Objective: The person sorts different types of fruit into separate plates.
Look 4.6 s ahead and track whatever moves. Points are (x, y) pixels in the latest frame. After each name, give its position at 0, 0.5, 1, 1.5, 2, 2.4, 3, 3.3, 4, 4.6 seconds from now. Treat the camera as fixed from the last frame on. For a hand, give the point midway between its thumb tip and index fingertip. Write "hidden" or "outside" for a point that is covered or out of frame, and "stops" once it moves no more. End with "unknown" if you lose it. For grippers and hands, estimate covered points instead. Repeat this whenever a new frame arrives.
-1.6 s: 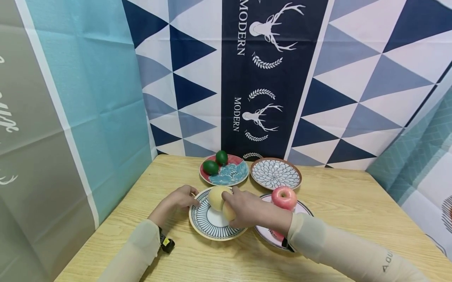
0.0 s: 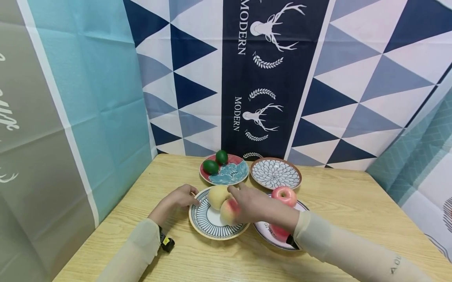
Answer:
left hand: (207, 202) (207, 202) (207, 204) (208, 203) (208, 203) (208, 203) (208, 203) (208, 203) (208, 202) (207, 193)
right hand: (238, 207) (238, 190) (251, 173) (274, 166) (291, 162) (302, 162) (303, 165) (304, 170) (304, 173) unknown

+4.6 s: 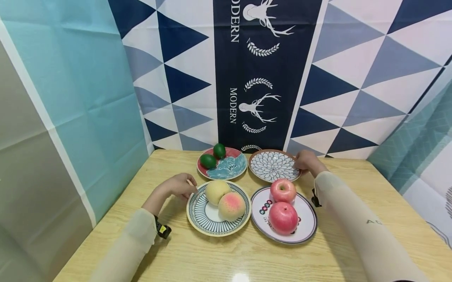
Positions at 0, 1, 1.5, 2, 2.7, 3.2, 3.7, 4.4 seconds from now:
green lime: (208, 161) (208, 161) (208, 161) (208, 162) (209, 161) (210, 162) (210, 161) (219, 154)
left hand: (204, 189) (221, 150) (221, 154) (223, 160) (220, 162) (220, 162) (221, 162) (230, 156)

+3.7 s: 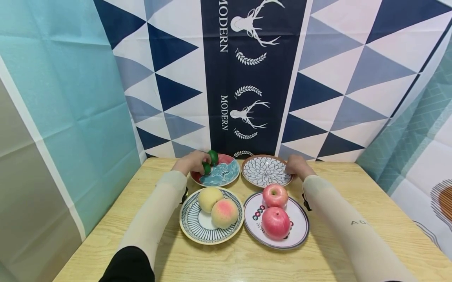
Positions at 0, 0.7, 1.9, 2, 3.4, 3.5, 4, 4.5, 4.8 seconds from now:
green lime: (203, 168) (212, 160) (253, 158) (256, 159) (263, 171) (264, 171) (263, 171) (260, 172) (260, 172)
left hand: (214, 168) (223, 161) (262, 160) (265, 161) (273, 171) (274, 171) (275, 170) (273, 161) (267, 158)

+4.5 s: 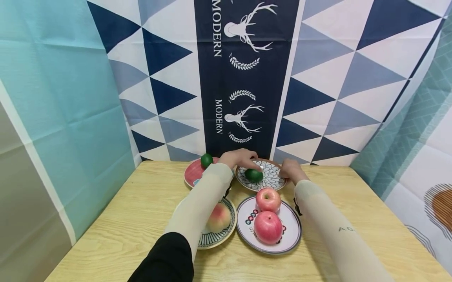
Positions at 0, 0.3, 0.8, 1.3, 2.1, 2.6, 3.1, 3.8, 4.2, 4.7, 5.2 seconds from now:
green lime: (207, 161) (207, 161) (207, 161) (207, 161) (207, 161) (208, 161) (210, 161) (209, 163) (214, 160) (231, 157) (254, 158)
left hand: (266, 165) (261, 162) (246, 157) (236, 156) (222, 157) (222, 160) (222, 164) (219, 165) (224, 162) (241, 160) (264, 162)

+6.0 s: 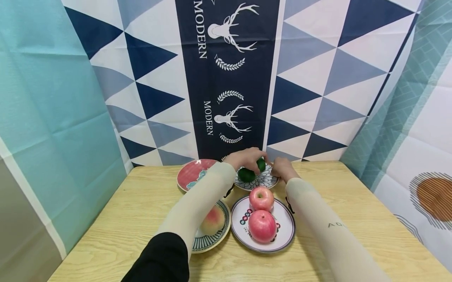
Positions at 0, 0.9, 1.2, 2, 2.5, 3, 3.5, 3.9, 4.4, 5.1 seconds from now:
green lime: (260, 164) (263, 171) (263, 173) (262, 176) stops
left hand: (270, 169) (274, 174) (275, 174) (263, 164) (247, 154) (230, 150) (211, 150) (206, 154) (200, 154) (197, 159)
right hand: (284, 172) (284, 174) (284, 173) (284, 172) (283, 172) (283, 173) (282, 174) (284, 164) (280, 158) (278, 159)

